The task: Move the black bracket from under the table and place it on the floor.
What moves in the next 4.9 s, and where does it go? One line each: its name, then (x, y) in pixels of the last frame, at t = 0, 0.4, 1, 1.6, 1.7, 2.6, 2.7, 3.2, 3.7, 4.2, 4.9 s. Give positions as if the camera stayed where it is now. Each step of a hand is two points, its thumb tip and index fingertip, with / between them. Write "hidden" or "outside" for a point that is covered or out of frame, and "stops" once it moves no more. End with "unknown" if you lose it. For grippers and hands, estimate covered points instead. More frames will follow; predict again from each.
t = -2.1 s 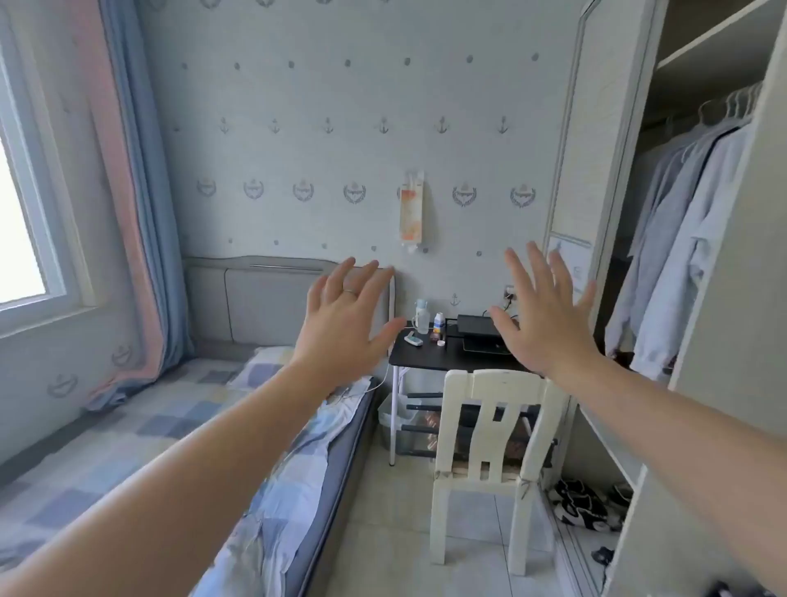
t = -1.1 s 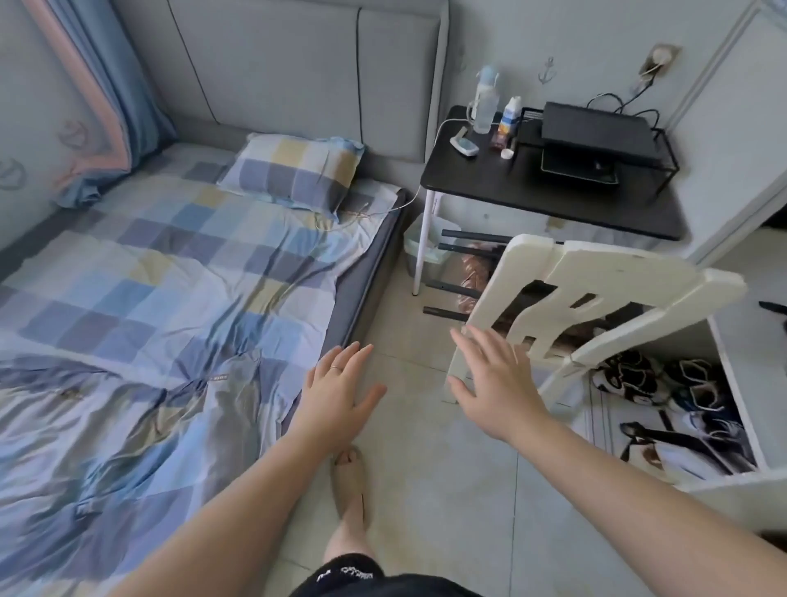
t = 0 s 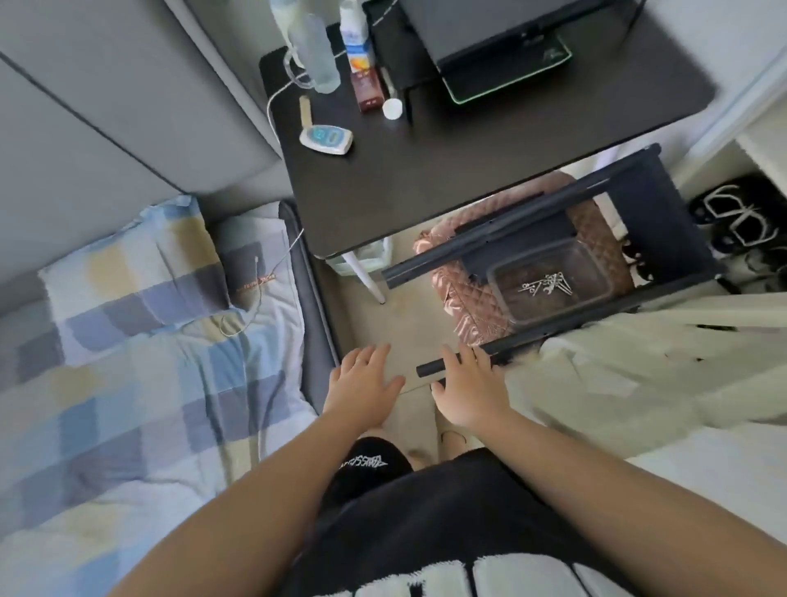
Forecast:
black four-legged bracket frame: (578, 252) (578, 252) (548, 263) (566, 253) (566, 253) (582, 239) (584, 239) (675, 190) (709, 51) outside hidden
left hand: (400, 372)/(386, 340) (437, 317)/(436, 289) (413, 284)/(424, 247) (443, 276)/(429, 277) (448, 271)/(435, 273) (437, 259)/(424, 265) (433, 259)/(419, 265) (439, 236)/(412, 237) (420, 190)/(373, 203) (626, 161)/(506, 209) outside
right hand: (436, 379)/(443, 345) (444, 355)/(466, 335) (443, 343)/(460, 368) (473, 352)/(465, 361) (474, 349)/(470, 356) (457, 348)/(457, 356) (452, 348)/(453, 359) (459, 344)/(458, 358) (497, 305)/(496, 339) outside outside

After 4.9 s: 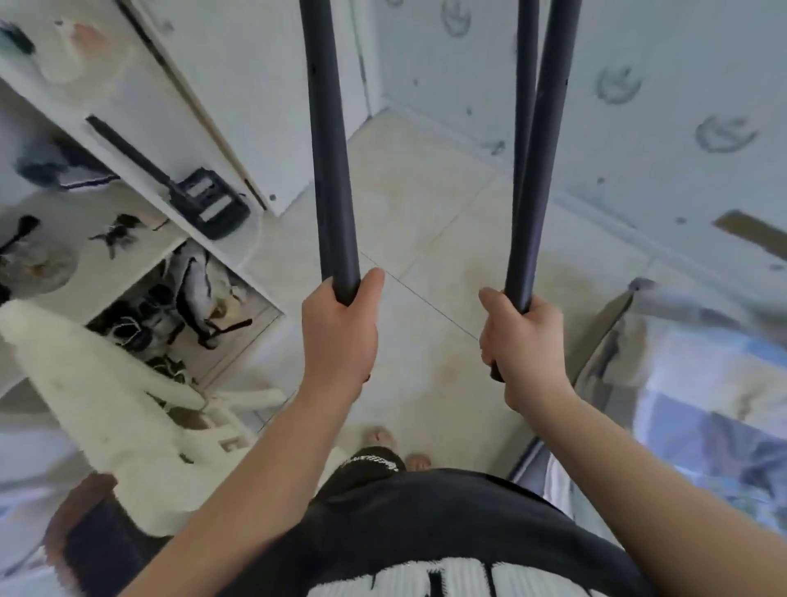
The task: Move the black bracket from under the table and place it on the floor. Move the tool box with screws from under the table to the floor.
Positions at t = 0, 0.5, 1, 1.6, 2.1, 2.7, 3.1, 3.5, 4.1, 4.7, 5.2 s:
black four-legged bracket frame: (437, 98) (504, 266) (468, 349) (467, 338) (465, 324) stops
translucent plastic box with screws: (170, 500) (170, 500) (170, 500) (170, 500) (170, 500) (170, 500) (170, 500) (170, 500) (170, 500) (163, 499) (70, 529)
left hand: (378, 274)/(359, 306) (447, 257)/(436, 269) (441, 299)/(440, 299) (449, 261)/(447, 259) (457, 271)/(451, 253) (411, 311)/(383, 275) (270, 328)/(219, 294) (37, 488)/outside (105, 594)/(81, 587) (153, 564)/(150, 568) outside
right hand: (483, 297)/(498, 309) (519, 308)/(521, 308) (509, 338)/(509, 335) (532, 294)/(537, 295) (516, 287)/(531, 263) (451, 303)/(449, 261) (311, 323)/(291, 274) (63, 483)/(31, 420) outside/(64, 561) (185, 517)/(197, 498) (93, 532)/(97, 518)

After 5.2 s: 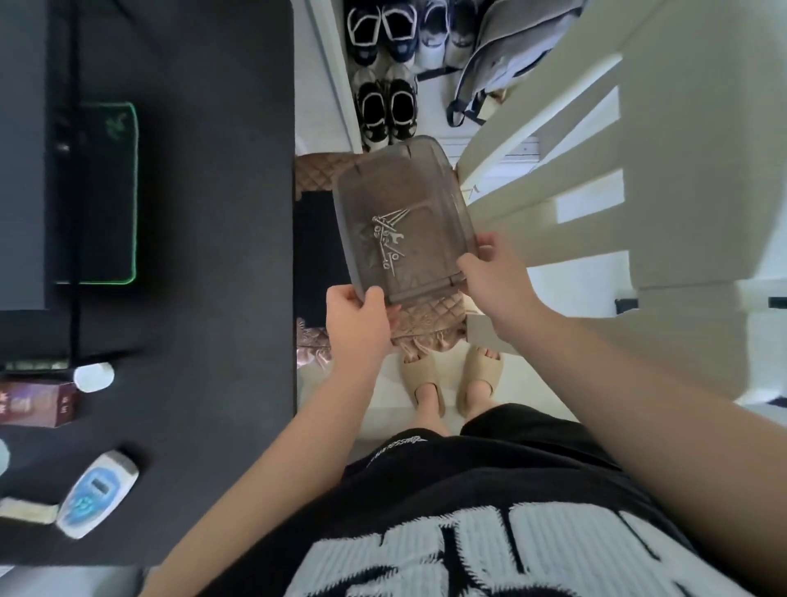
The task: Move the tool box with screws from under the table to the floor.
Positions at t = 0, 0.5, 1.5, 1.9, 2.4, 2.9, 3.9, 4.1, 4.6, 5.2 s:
translucent plastic box with screws: (403, 222) (470, 15) outside outside (683, 456) (607, 404) (600, 388) stops
left hand: (369, 294)/(366, 293) (355, 198)/(340, 208) outside outside (717, 410)/(703, 404) (595, 366)/(600, 375) (624, 387)/(616, 370) (676, 404)/(667, 383) outside outside
right hand: (460, 259)/(459, 245) (581, 176)/(594, 129) outside outside (708, 512)/(712, 511) (622, 439)/(620, 440) (642, 436)/(653, 430) (694, 449)/(712, 438) outside outside

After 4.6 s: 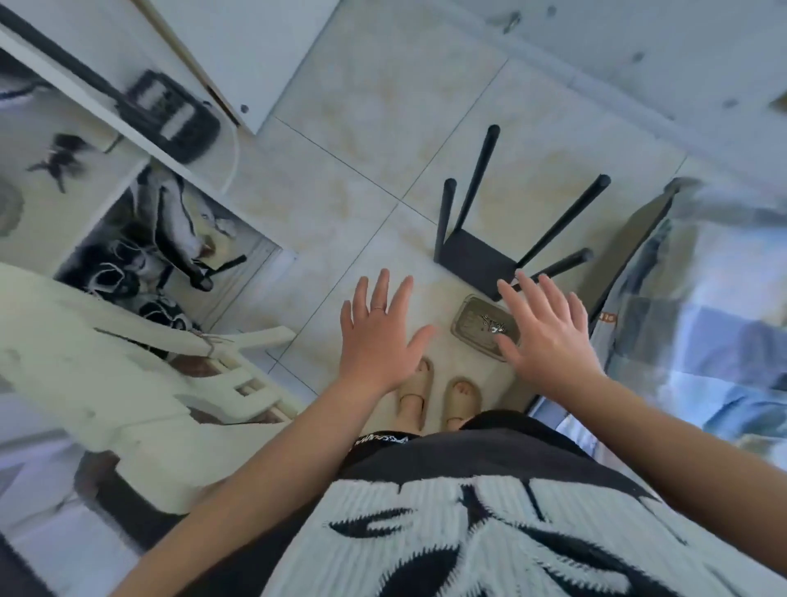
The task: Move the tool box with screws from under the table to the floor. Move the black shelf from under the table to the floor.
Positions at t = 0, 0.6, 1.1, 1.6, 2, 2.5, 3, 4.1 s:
stack of black shelf panels: (129, 511) (129, 511) (129, 511) (129, 511) (129, 511) (155, 503) (151, 503) outside
left hand: (428, 321)/(405, 275) (275, 431)/(194, 375) outside (184, 558)/(167, 551) (202, 552)/(215, 552) (188, 546)/(202, 545) (193, 534)/(202, 529) outside
right hand: (497, 332)/(506, 277) (330, 408)/(283, 346) outside (155, 564)/(128, 536) (220, 525)/(210, 497) (214, 515)/(226, 494) (202, 506)/(212, 499) outside

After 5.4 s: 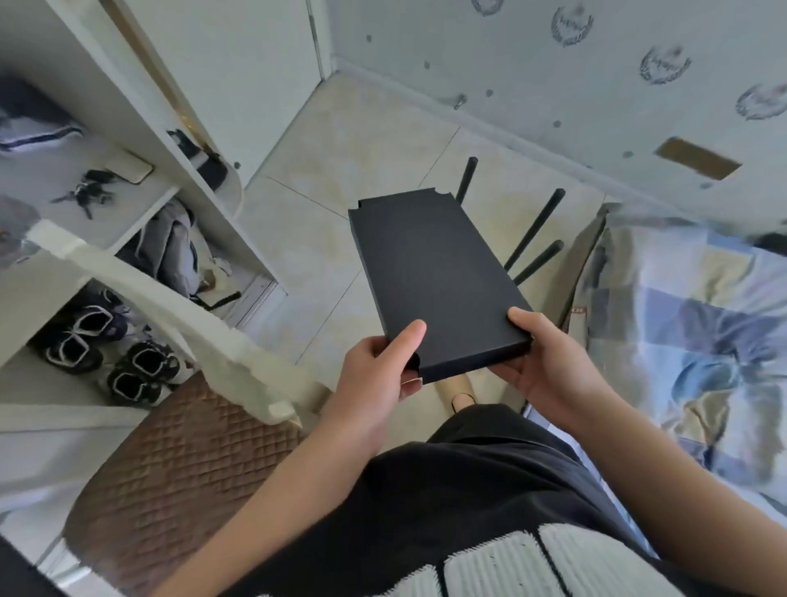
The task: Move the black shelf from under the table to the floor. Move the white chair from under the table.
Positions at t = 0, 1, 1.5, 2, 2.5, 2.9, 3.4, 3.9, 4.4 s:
stack of black shelf panels: (439, 281) (408, 298) (399, 306) (401, 306) (394, 301) stops
left hand: (422, 324)/(414, 345) (413, 317)/(415, 329) (409, 329)/(408, 328) (422, 331)/(419, 331) (418, 337)/(406, 342) (411, 313)/(390, 316) (391, 264)/(346, 257) (267, 289)/(186, 303) (133, 403)/(95, 440)
right hand: (506, 312)/(490, 317) (431, 295)/(436, 298) (421, 303)/(420, 300) (427, 306)/(427, 304) (424, 306)/(420, 297) (429, 296)/(412, 280) (409, 243)/(372, 221) (282, 241)/(209, 221) (106, 338)/(27, 351)

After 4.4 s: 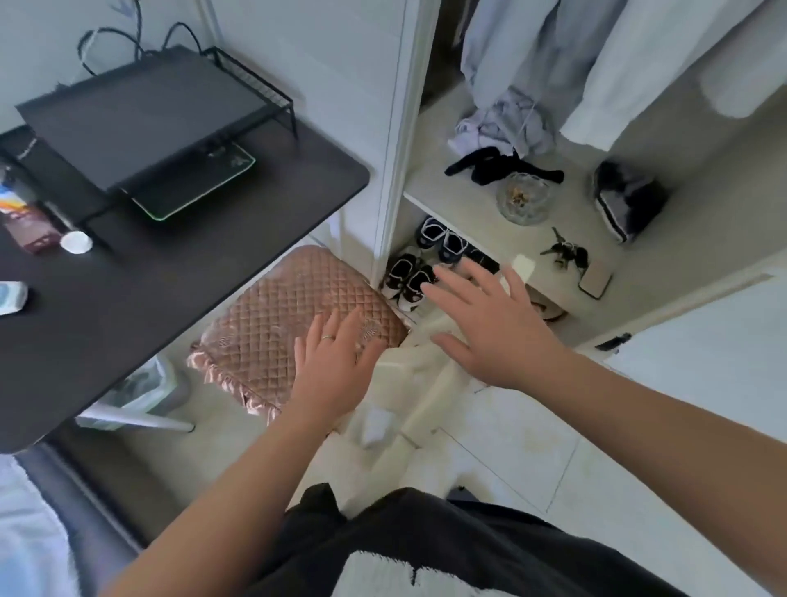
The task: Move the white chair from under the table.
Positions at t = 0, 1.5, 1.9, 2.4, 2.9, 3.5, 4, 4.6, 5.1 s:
white chair with brown cushion: (381, 369) (388, 378) (347, 341) (310, 304) (315, 287) (292, 274) stops
left hand: (377, 337)/(356, 306) (383, 388)/(385, 391) (335, 350)/(349, 354) (285, 303)/(297, 314) (276, 280)/(288, 297) (265, 226)/(258, 251) (283, 180)/(262, 162) (326, 289)/(326, 238) (357, 382)/(374, 327)
right hand: (431, 332)/(426, 280) (410, 351)/(414, 362) (367, 316)/(370, 327) (316, 271)/(319, 278) (309, 252)/(317, 261) (273, 189)/(273, 192) (321, 189)/(301, 147) (363, 290)/(380, 238) (411, 417)/(450, 374)

